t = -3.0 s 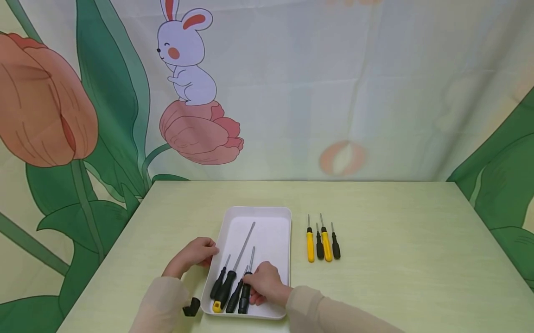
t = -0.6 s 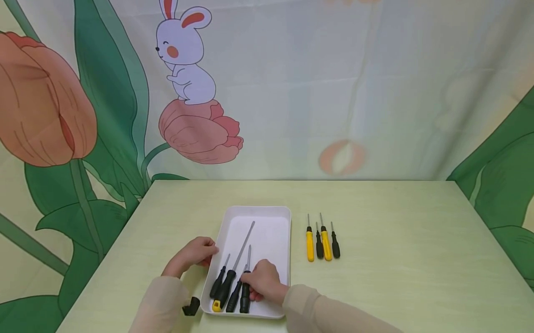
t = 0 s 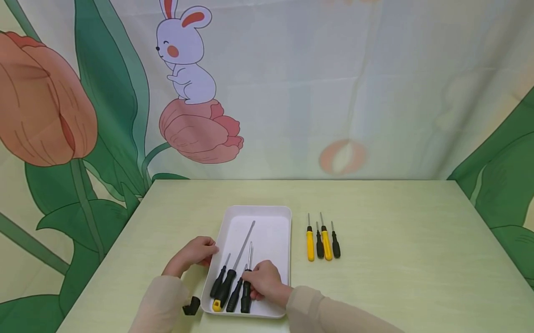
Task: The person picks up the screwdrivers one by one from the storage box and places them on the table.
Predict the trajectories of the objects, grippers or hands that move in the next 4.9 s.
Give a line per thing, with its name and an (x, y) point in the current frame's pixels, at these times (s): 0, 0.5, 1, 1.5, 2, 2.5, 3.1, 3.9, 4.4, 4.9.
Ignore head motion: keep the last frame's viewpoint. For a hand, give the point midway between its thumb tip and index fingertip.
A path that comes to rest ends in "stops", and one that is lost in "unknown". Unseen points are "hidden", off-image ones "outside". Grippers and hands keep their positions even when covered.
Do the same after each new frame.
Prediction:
large black-handled screwdriver: (248, 277) (248, 276) (251, 272) (254, 271) (258, 267) (261, 264) (271, 257) (285, 248) (298, 242) (310, 239)
right hand: (244, 266) (245, 264) (246, 260) (248, 258) (252, 256) (255, 253) (263, 247) (277, 239) (289, 233) (299, 231)

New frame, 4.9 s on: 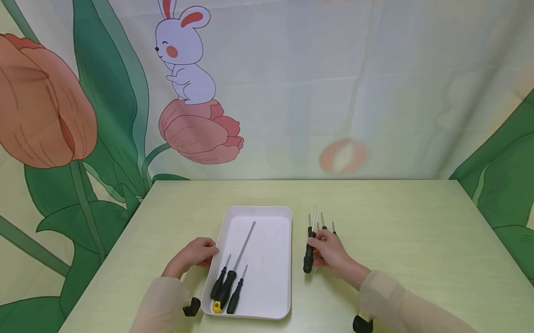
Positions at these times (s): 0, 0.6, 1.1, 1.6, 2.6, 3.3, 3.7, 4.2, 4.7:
large black-handled screwdriver: (311, 240) (325, 236) (334, 231) (340, 229) (344, 231) stops
right hand: (299, 232) (312, 228) (320, 223) (325, 221) (328, 224) stops

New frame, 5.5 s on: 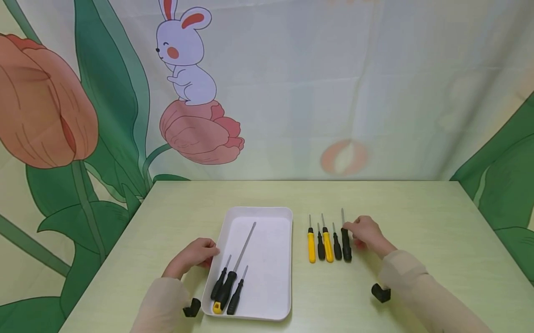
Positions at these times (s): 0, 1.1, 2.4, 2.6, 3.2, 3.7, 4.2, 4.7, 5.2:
right hand: (333, 220) (319, 219) (291, 233) (287, 235) (272, 244) (261, 253) (252, 263) (247, 269) (244, 270)

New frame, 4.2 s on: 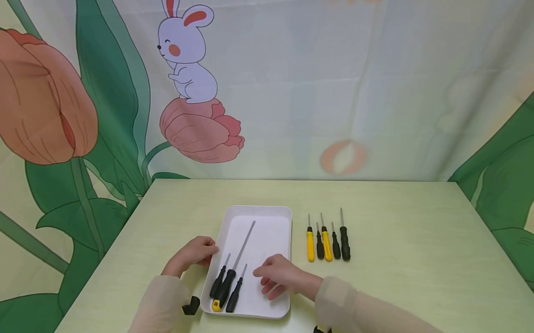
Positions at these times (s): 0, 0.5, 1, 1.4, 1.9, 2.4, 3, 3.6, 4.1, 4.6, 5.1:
small black-handled screwdriver: (238, 289) (238, 289) (238, 289) (238, 289) (238, 289) (239, 289) (244, 289) (247, 290) stops
right hand: (252, 262) (247, 268) (243, 269) (243, 268) (240, 267) (241, 269) (243, 271) (244, 271) (245, 274) stops

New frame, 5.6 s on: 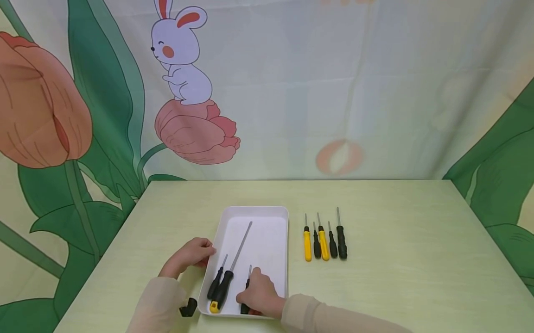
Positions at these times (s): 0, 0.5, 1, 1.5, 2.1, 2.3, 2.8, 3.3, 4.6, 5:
small black-handled screwdriver: (247, 290) (246, 289) (247, 290) (248, 288) (249, 287) (250, 284) (256, 277) (264, 268) (299, 250) (309, 246)
right hand: (241, 277) (241, 277) (241, 278) (243, 276) (245, 275) (245, 274) (251, 266) (257, 257) (288, 240) (298, 236)

